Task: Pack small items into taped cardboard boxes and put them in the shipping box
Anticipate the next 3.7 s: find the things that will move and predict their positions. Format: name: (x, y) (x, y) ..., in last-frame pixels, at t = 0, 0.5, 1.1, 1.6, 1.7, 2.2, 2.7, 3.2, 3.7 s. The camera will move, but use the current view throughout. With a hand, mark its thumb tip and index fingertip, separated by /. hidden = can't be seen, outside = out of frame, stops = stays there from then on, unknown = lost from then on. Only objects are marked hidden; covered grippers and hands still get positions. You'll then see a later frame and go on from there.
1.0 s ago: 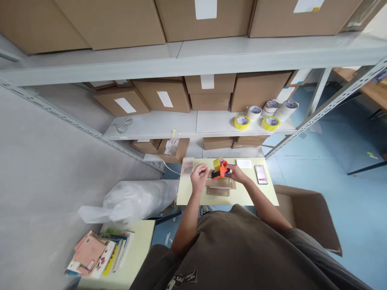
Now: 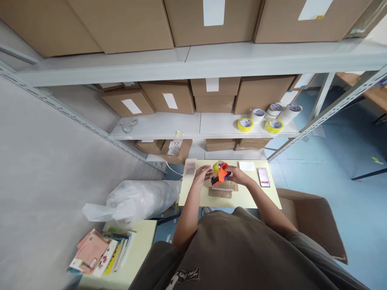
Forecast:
orange and blue tape dispenser: (221, 173) (221, 174) (226, 175) (233, 180) (232, 179) (232, 179) (232, 179) (239, 180) (245, 182)
small cardboard box: (222, 188) (222, 188) (222, 188) (222, 188) (222, 188) (222, 188) (222, 188) (222, 180) (222, 179)
left hand: (211, 166)/(209, 167) (207, 165)/(203, 163) (206, 165)/(201, 164) (197, 168)/(193, 171) (196, 169)/(193, 172) (203, 178)/(200, 180) (208, 176)/(209, 178) (212, 175)/(212, 174) (213, 174)/(211, 172)
right hand: (223, 178)/(224, 177) (225, 180)/(225, 177) (228, 177)/(233, 179) (234, 181)/(240, 182) (234, 181)/(240, 182) (234, 181)/(239, 182) (234, 180)/(239, 181) (240, 182)/(246, 183) (244, 183)/(248, 180)

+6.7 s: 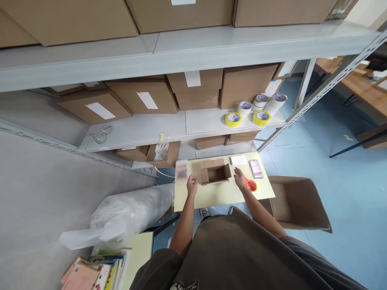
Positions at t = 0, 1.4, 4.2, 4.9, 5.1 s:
left hand: (198, 179)/(197, 173) (207, 184)/(201, 177) (201, 179)/(200, 180) (207, 191)/(208, 178) (204, 189)/(207, 181)

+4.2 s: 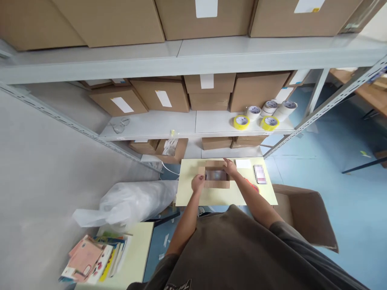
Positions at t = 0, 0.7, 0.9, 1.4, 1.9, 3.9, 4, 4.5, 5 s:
orange and blue tape dispenser: (255, 188) (255, 188) (255, 188) (255, 188) (255, 188) (224, 174) (223, 174) (222, 170) (224, 171)
left hand: (204, 176)/(203, 178) (209, 189)/(211, 177) (206, 187)/(210, 179) (205, 177)/(203, 168) (207, 168)/(205, 163) unknown
right hand: (224, 166)/(223, 158) (233, 178)/(235, 172) (223, 180)/(223, 173) (226, 176)/(226, 169) (225, 177)/(227, 166) (224, 176)/(228, 177) (225, 177)/(228, 178) (226, 176)/(229, 175) (224, 172)/(229, 174)

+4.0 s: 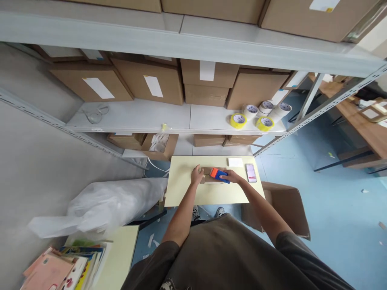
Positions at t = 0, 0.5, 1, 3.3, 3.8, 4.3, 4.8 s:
orange and blue tape dispenser: (219, 175) (220, 171) (221, 172) (235, 172) (244, 172) (212, 170) hidden
small cardboard box: (209, 176) (209, 176) (209, 176) (228, 176) (219, 173) (209, 175) (223, 174)
left hand: (205, 169)/(202, 166) (211, 169)/(212, 169) (209, 166)/(210, 168) (218, 170)/(215, 171) (209, 170)/(208, 172) (203, 167)/(205, 169) (217, 168)/(216, 170)
right hand: (219, 177)/(222, 177) (221, 176)/(224, 175) (220, 172)/(224, 174) (234, 173)/(240, 171) (241, 172)/(248, 174) (210, 172)/(217, 167) unknown

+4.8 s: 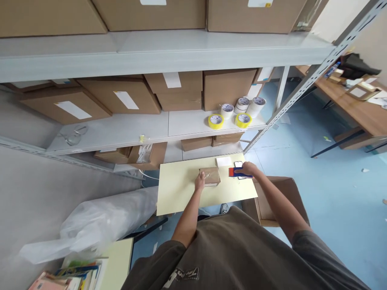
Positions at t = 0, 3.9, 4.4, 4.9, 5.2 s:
small cardboard box: (210, 176) (203, 176) (200, 174) (201, 173) (198, 176)

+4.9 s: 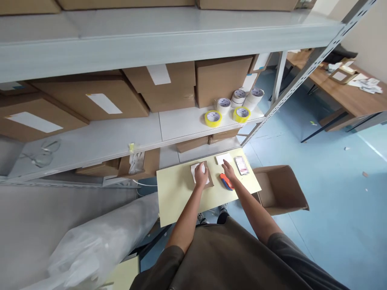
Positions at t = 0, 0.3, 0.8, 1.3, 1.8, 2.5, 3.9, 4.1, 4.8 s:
single white label: hidden hidden hidden hidden (221, 156) (207, 160) (196, 167) (199, 166) (212, 170)
left hand: (205, 168)/(204, 162) (218, 160)/(217, 157) unknown
right hand: (223, 165)/(223, 159) (228, 160)/(227, 156) (223, 166)/(221, 160) (230, 162)/(230, 157) (231, 158)/(229, 151) (223, 155)/(224, 155) (213, 175)/(212, 177) (215, 175)/(214, 176) (223, 173)/(221, 176)

